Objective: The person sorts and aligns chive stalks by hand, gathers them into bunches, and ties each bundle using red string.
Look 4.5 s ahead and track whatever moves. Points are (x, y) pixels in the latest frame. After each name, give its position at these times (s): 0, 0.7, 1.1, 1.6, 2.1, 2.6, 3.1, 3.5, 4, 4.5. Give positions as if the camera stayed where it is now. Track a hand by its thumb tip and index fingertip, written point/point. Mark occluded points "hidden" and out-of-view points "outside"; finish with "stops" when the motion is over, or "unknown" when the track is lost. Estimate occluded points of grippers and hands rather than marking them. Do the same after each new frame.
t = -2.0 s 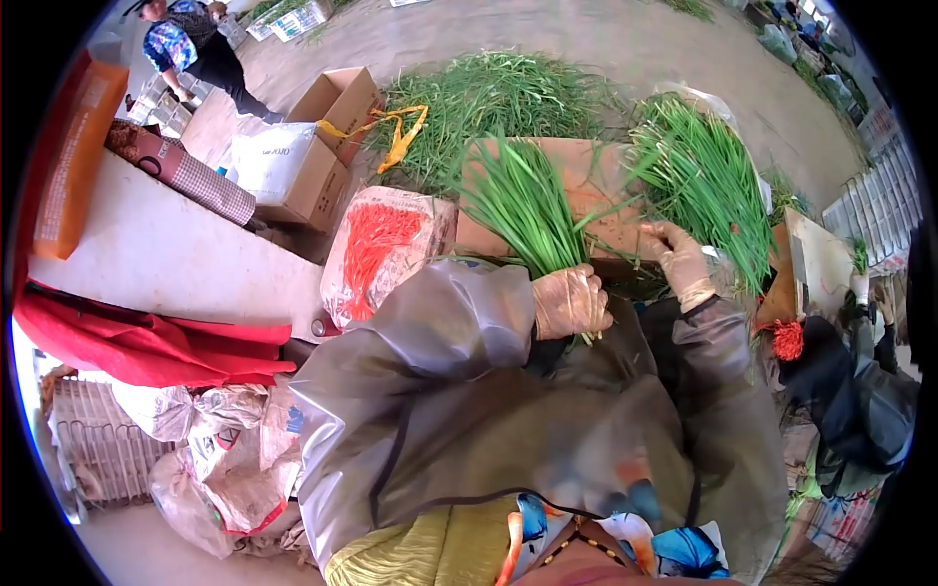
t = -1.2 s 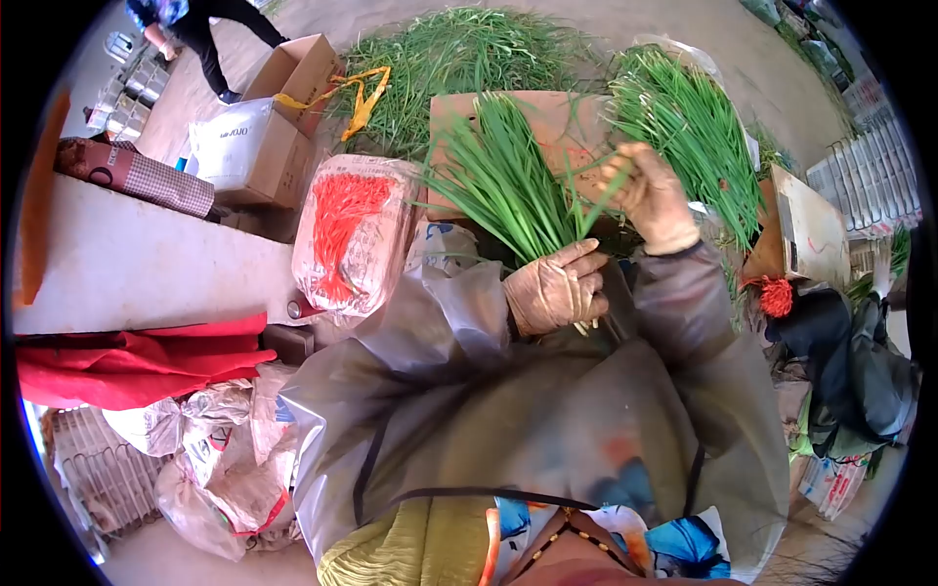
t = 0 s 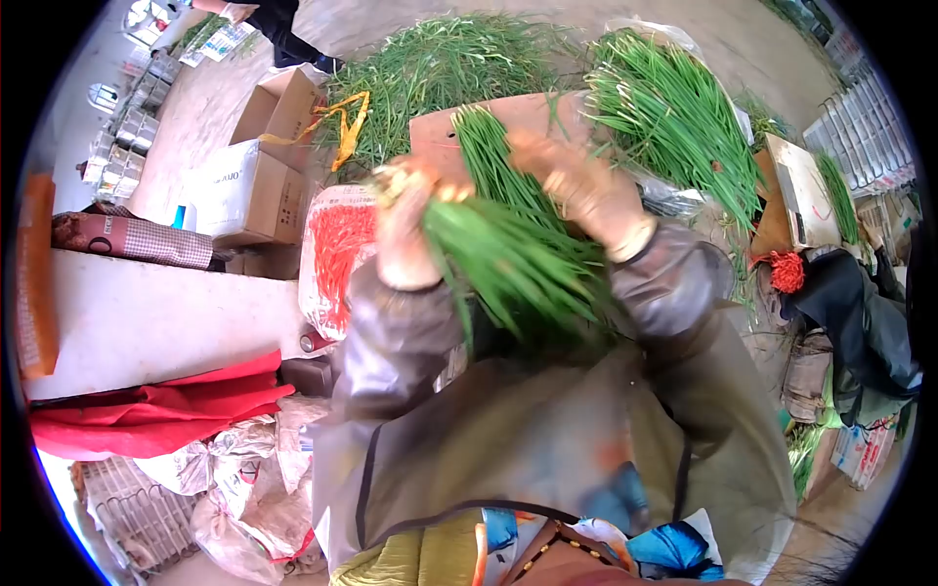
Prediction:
bunch of green chives: (506, 256) (550, 154) (489, 179) hidden hidden hidden hidden hidden hidden hidden
left hand: (414, 179)/(416, 180) (489, 185)/(465, 158) (446, 180)/(437, 159) (542, 180)/(531, 145) (562, 223)/(557, 199) (571, 274)/(576, 256) (567, 283)/(572, 268) (563, 282)/(568, 269) (554, 279)/(556, 266) (552, 272)/(553, 262)
right hand: (552, 183)/(527, 154) (527, 125)/(529, 115) (472, 159)/(502, 138) (553, 142)/(520, 140) (689, 171)/(688, 171) (717, 163)/(719, 168) (708, 164)/(712, 171) (752, 175)/(742, 175) (639, 106)/(657, 80) (666, 106)/(681, 89)

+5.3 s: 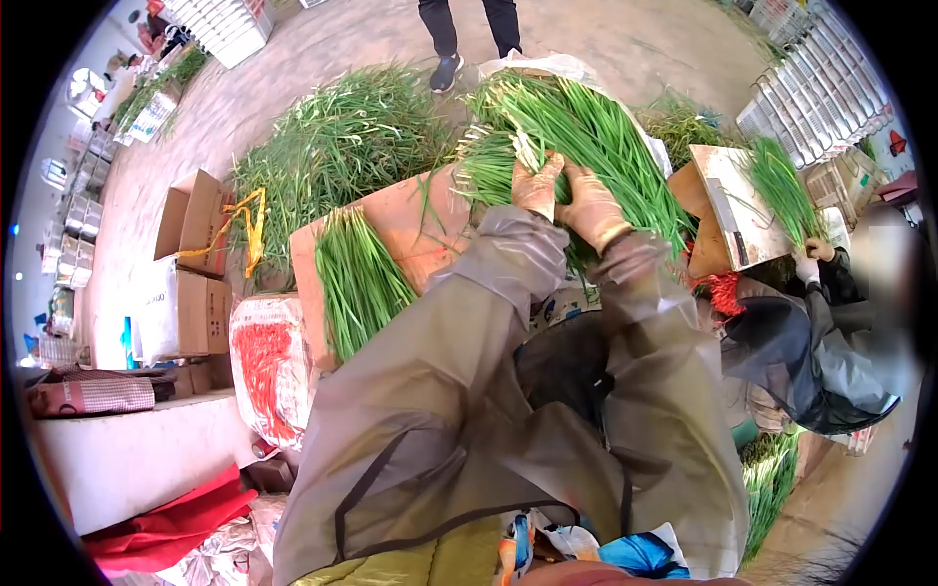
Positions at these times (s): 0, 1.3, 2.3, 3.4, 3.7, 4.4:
bunch of green chives: (548, 183) (484, 358) (339, 459) (352, 440) (354, 447) (361, 439)
left hand: (562, 157)/(542, 140) (465, 302)/(494, 296) (339, 505)/(364, 482) (370, 490)/(366, 467) (354, 471)/(364, 449) (355, 443)/(354, 415)
right hand: (557, 200)/(570, 157) (489, 356)/(484, 336) (453, 363)/(462, 322) (389, 400)/(389, 383) (365, 392)/(353, 379) (337, 410)/(335, 397)

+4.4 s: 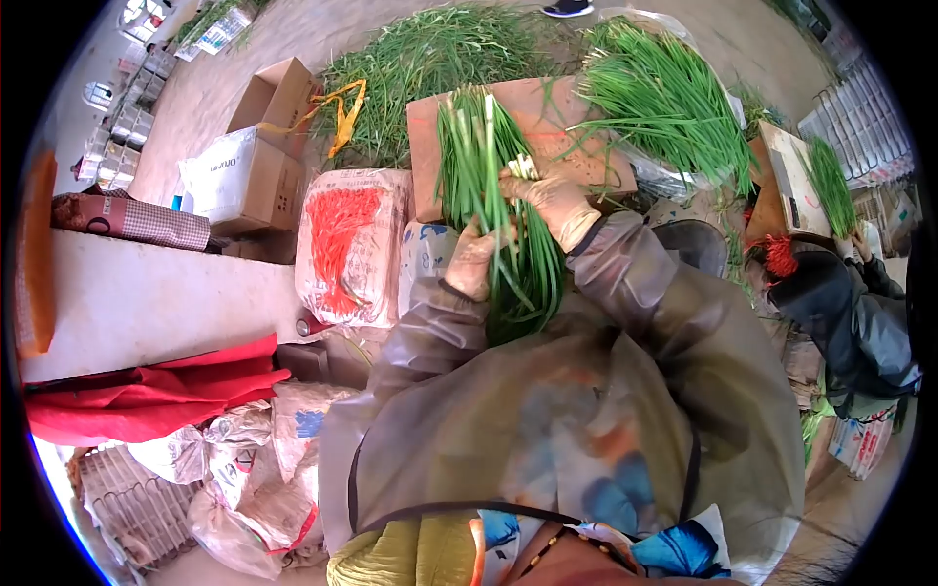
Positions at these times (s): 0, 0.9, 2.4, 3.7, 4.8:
bunch of green chives: (513, 227) (555, 225) (585, 244) (605, 228) (582, 220)
left hand: (508, 229)/(507, 208) (529, 219)/(540, 202) (561, 215)/(556, 198) (588, 189)/(586, 172) (615, 205)/(626, 193)
right hand: (505, 183)/(502, 176) (572, 146)/(563, 140) (588, 184)/(584, 178) (595, 168)/(595, 155) (623, 81)/(608, 81)

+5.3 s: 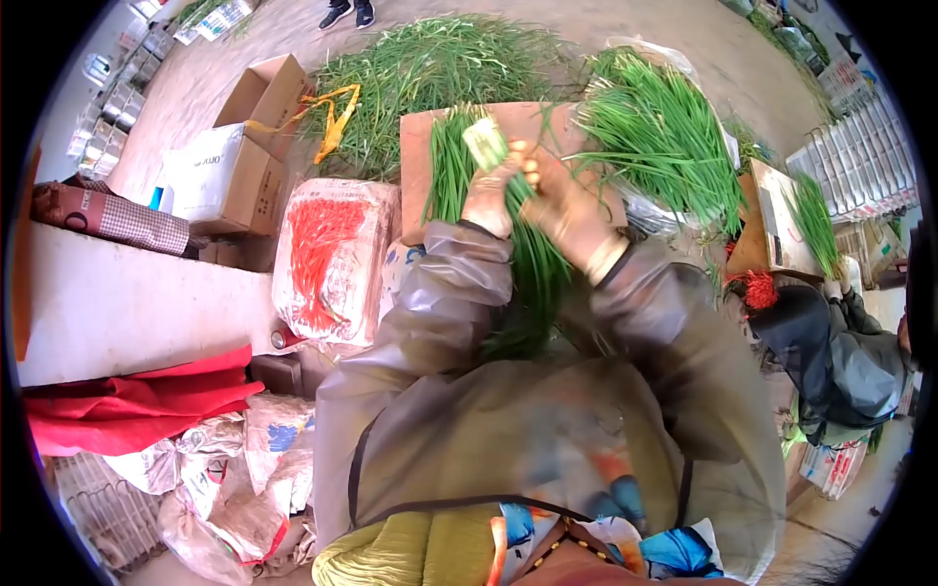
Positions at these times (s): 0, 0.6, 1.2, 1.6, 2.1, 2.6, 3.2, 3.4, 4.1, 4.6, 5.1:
bunch of green chives: (522, 227) (482, 184) hidden hidden hidden hidden hidden hidden hidden hidden hidden
thick bunch of green chives: hidden hidden hidden hidden (678, 96) (700, 86) (800, 69) (752, 117) (617, 190) (648, 165) (580, 165)
left hand: (517, 161)/(524, 154) (435, 152)/(424, 151) (484, 160)/(442, 139) (467, 161)/(434, 135) (525, 207)/(519, 183) (583, 176)/(580, 157) (701, 117)/(677, 77) (713, 117)/(696, 80) (611, 172)/(628, 175) (591, 149)/(628, 148) (596, 200)/(599, 186)
right hand: (535, 202)/(535, 165) (481, 154)/(499, 139) (564, 156)/(567, 149) (648, 92)/(640, 82) (626, 75)/(657, 57) (690, 57)/(697, 49) (813, 39)/(804, 28) (778, 61)/(759, 46) (625, 220)/(633, 173) (622, 162)/(628, 158) (612, 191)/(606, 175)

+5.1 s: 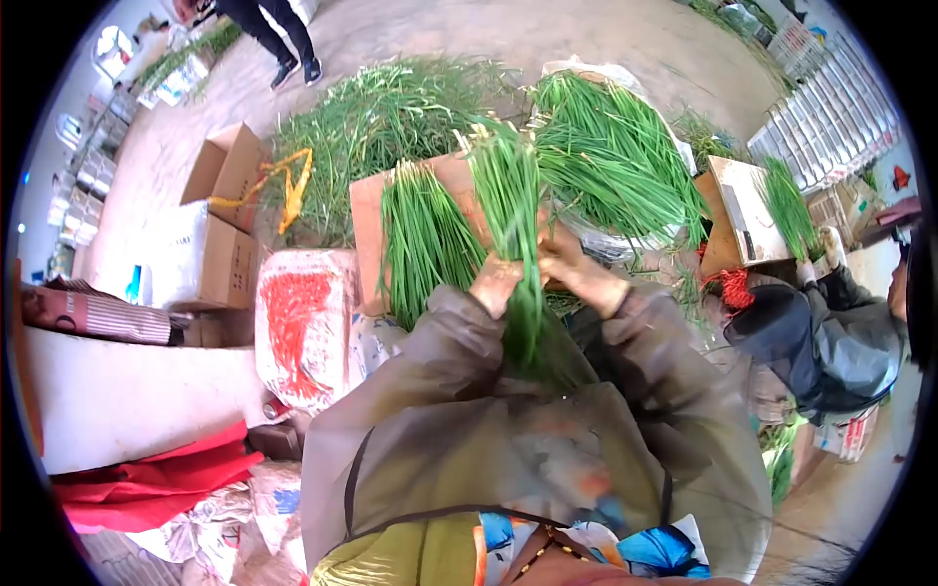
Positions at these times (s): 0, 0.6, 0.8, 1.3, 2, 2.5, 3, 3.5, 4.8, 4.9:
thick bunch of green chives: (513, 227) (434, 335) (401, 342) (380, 348) (389, 351) (410, 360) (447, 356) (453, 363) (412, 357) (417, 357)
left hand: (533, 261)/(538, 242) (427, 419)/(441, 386) (402, 425)/(415, 408) (379, 427)/(396, 421) (394, 432)/(409, 366) (415, 446)/(432, 398) (437, 435)/(442, 409) (442, 431)/(443, 396) (358, 396)/(379, 364) (358, 396)/(382, 364)
right hand: (547, 250)/(543, 231) (536, 161)/(529, 145) (568, 158)/(560, 163) (419, 110)/(430, 95) (517, 258)/(523, 249) (490, 277)/(492, 243) (506, 268)/(505, 265) (488, 289)/(492, 273) (491, 310)/(500, 287) (472, 326)/(475, 309)

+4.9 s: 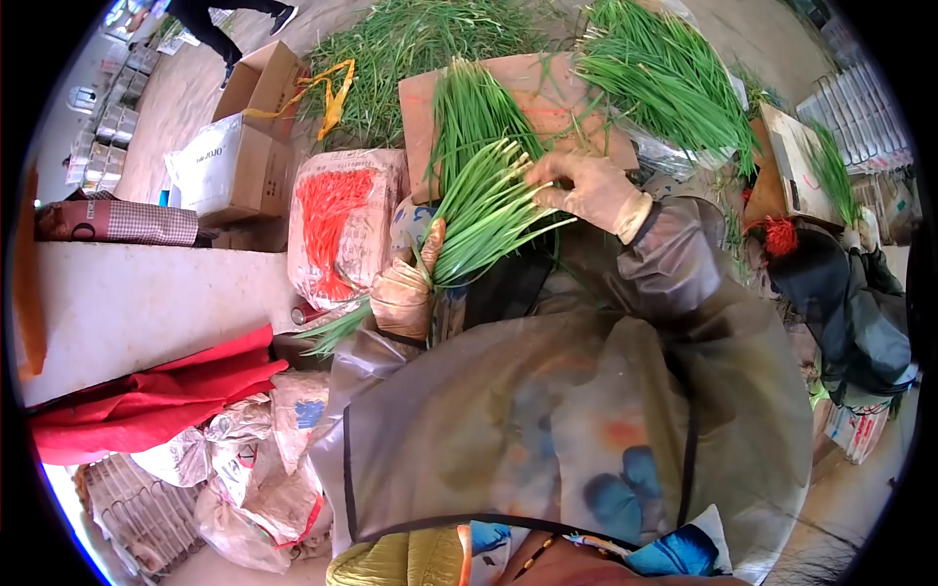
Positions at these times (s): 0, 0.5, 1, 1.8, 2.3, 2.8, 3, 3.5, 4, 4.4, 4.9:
thick bunch of green chives: (476, 223) (484, 235) (476, 236) (383, 235) (445, 222) (558, 233) (599, 219) (716, 114) (589, 172) (548, 243) (520, 227)
left hand: (406, 268)/(439, 226) (412, 270)/(445, 229) (409, 278)/(431, 234) (394, 301)/(424, 294) (458, 303)/(477, 288) (536, 315)/(549, 290) (568, 301)/(587, 278) (570, 241)/(564, 193) (591, 51)/outside (542, 128)/(563, 128) (407, 136)/(436, 101)
right hand: (545, 180)/(547, 169) (516, 181)/(521, 175) (594, 149)/(587, 133) (591, 154)/(581, 154) (524, 148)/(474, 144) (585, 164)/(550, 146) (633, 148)/(618, 134) (759, 57)/(747, 40) (576, 33)/(557, 27) (501, 101)/(506, 92) (553, 187)/(531, 182)

